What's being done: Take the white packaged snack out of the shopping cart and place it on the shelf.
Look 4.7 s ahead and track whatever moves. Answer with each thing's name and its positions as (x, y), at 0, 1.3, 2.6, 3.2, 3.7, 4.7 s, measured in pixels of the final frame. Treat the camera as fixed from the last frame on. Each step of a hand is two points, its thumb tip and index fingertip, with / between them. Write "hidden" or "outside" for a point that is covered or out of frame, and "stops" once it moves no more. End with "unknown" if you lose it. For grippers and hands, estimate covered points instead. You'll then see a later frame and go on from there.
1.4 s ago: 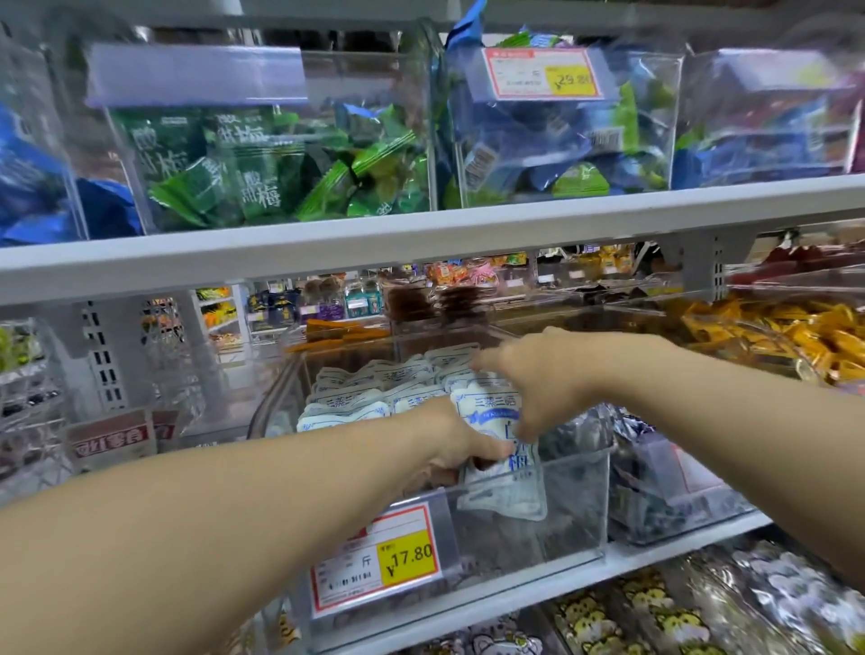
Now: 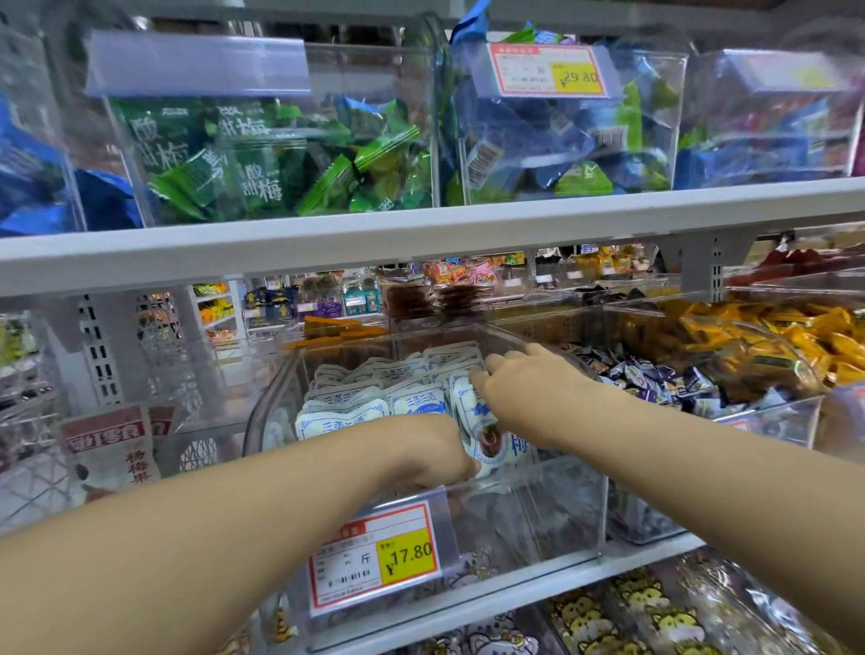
left hand: (474, 468)/(455, 498) (491, 465)/(472, 494) (685, 575)/(709, 545) outside outside outside
right hand: (511, 403)/(483, 372) (514, 386)/(494, 374) (730, 608)/(685, 552) outside outside outside

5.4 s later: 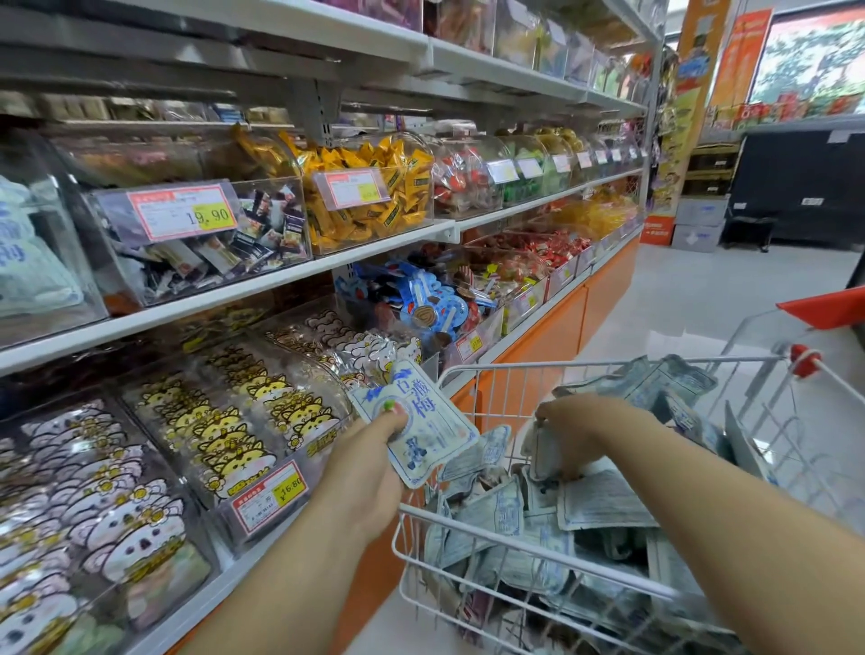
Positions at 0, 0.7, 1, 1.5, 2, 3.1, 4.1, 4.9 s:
white and blue snack packets: (414, 424) (392, 420) (372, 414) (372, 451) (380, 458) (371, 416) (123, 427) outside
left hand: (407, 420)/(416, 415) (407, 394)/(432, 400) (392, 401)/(401, 395) (367, 427)/(370, 413) (399, 445)/(397, 425) (341, 411)/(366, 416) (134, 411)/(171, 388) outside
right hand: (564, 481)/(547, 433) (414, 439)/(431, 422) (430, 433)/(421, 423) (441, 415)/(425, 430) (456, 395)/(443, 389) (409, 403)/(422, 414) (102, 532)/(104, 489) outside

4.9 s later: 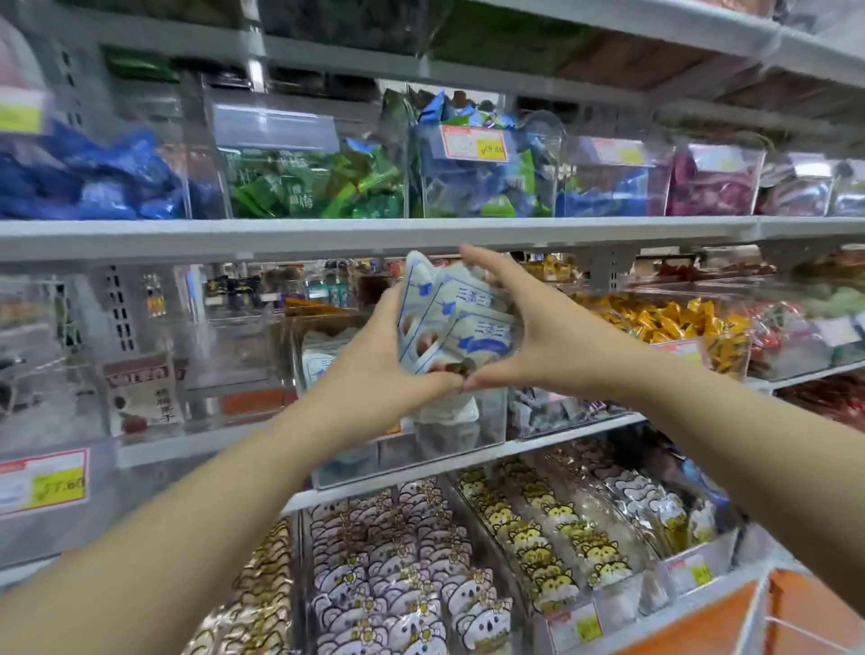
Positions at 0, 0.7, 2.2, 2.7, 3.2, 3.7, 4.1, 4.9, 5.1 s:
white and blue snack packets: (453, 328) (460, 397) (460, 402) (461, 403) (462, 399) (457, 393) stops
left hand: (464, 385)/(438, 291) (456, 390)/(442, 400) (465, 397)/(433, 424) (455, 401)/(416, 421) (433, 371)/(412, 387) (654, 536)/(665, 526) outside (806, 644)/outside outside
right hand: (462, 393)/(455, 251) (472, 386)/(437, 331) (455, 379)/(433, 349) (447, 380)/(436, 345) (447, 368)/(443, 331) (668, 552)/(657, 543) outside outside outside

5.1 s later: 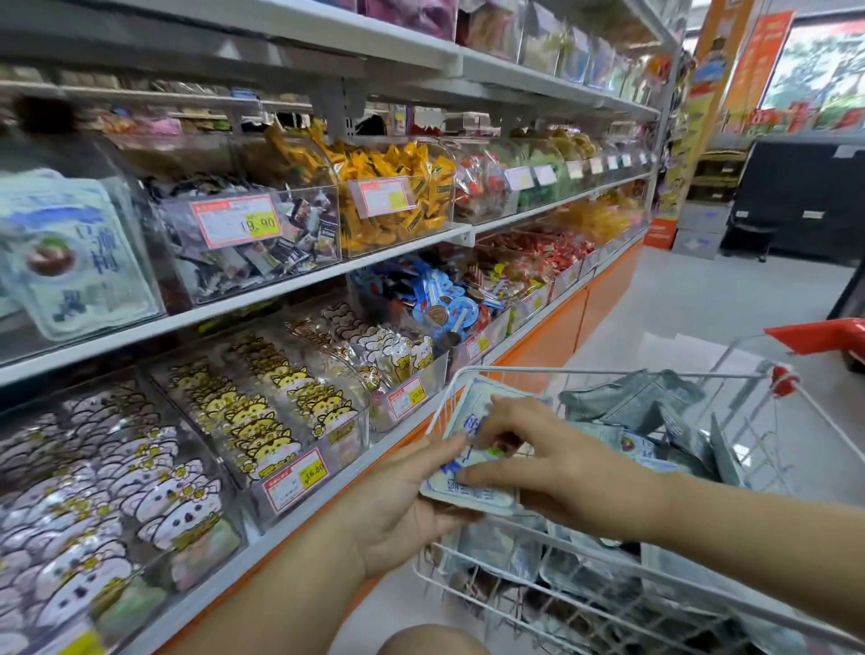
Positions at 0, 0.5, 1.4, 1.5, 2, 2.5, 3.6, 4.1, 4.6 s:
white and blue snack packets: (484, 446) (465, 453) (467, 439) (460, 439) (383, 430) (410, 462) (391, 465) (399, 439) (395, 441)
left hand: (470, 450)/(490, 442) (476, 467)/(478, 446) (478, 467)/(442, 432) (453, 462)/(435, 435) (362, 426)/(365, 415) (378, 428)/(389, 423) (331, 421)/(347, 419) (357, 439)/(378, 436) (356, 402)/(372, 418)
right hand: (497, 465)/(460, 465) (567, 410)/(537, 378) (617, 421)/(603, 414) (604, 420)/(594, 420) (517, 384)/(493, 387) (402, 435)/(404, 372) (390, 446)/(371, 444) (412, 419)/(395, 410) (411, 422)/(403, 404)

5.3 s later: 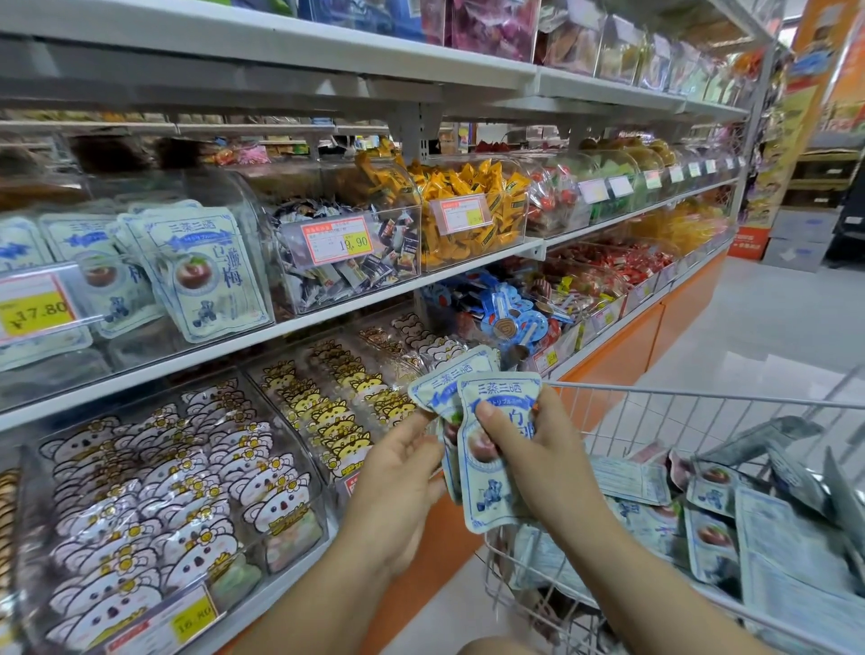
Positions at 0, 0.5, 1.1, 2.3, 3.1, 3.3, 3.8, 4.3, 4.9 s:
white and blue snack packets: (487, 439) (545, 442) (489, 431) (9, 481) outside (14, 221) (92, 266) (95, 271) hidden
white and blue snack packet: hidden hidden (585, 468) (129, 408) outside (45, 168) (78, 193) (116, 221) (90, 274)
left hand: (445, 443)/(464, 412) (560, 482)/(529, 424) (512, 452)/(456, 394) (65, 473)/(21, 425) outside (52, 232)/outside (95, 294)/(49, 234) (83, 295)/(45, 221) outside/(38, 226)
right hand: (480, 406)/(497, 398) (552, 396)/(555, 397) (620, 499)/(601, 465) (165, 462)/(184, 400) outside/(19, 95) (48, 184)/(65, 122) (72, 203)/(71, 97) (106, 220)/(99, 141) (99, 237)/(79, 225)

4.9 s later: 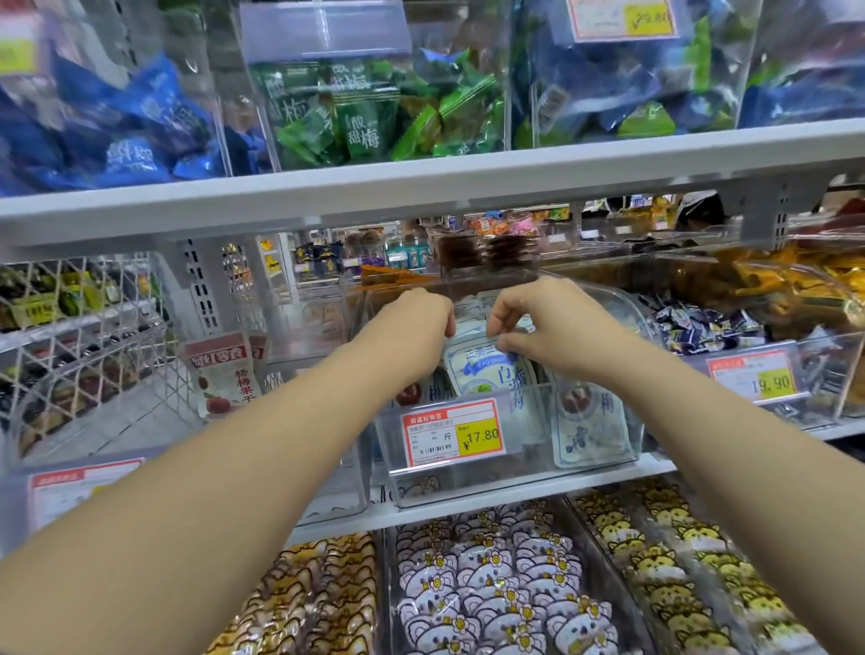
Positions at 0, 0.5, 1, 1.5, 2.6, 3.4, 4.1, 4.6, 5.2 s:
left hand: (425, 345)/(450, 331) (460, 352)/(472, 346) (421, 353)/(438, 336) (434, 332)/(451, 326) (711, 518)/(740, 510) outside outside outside outside
right hand: (496, 348)/(492, 342) (504, 345)/(499, 336) (507, 356)/(490, 340) (499, 344)/(479, 323) (741, 548)/(719, 533) outside outside outside outside

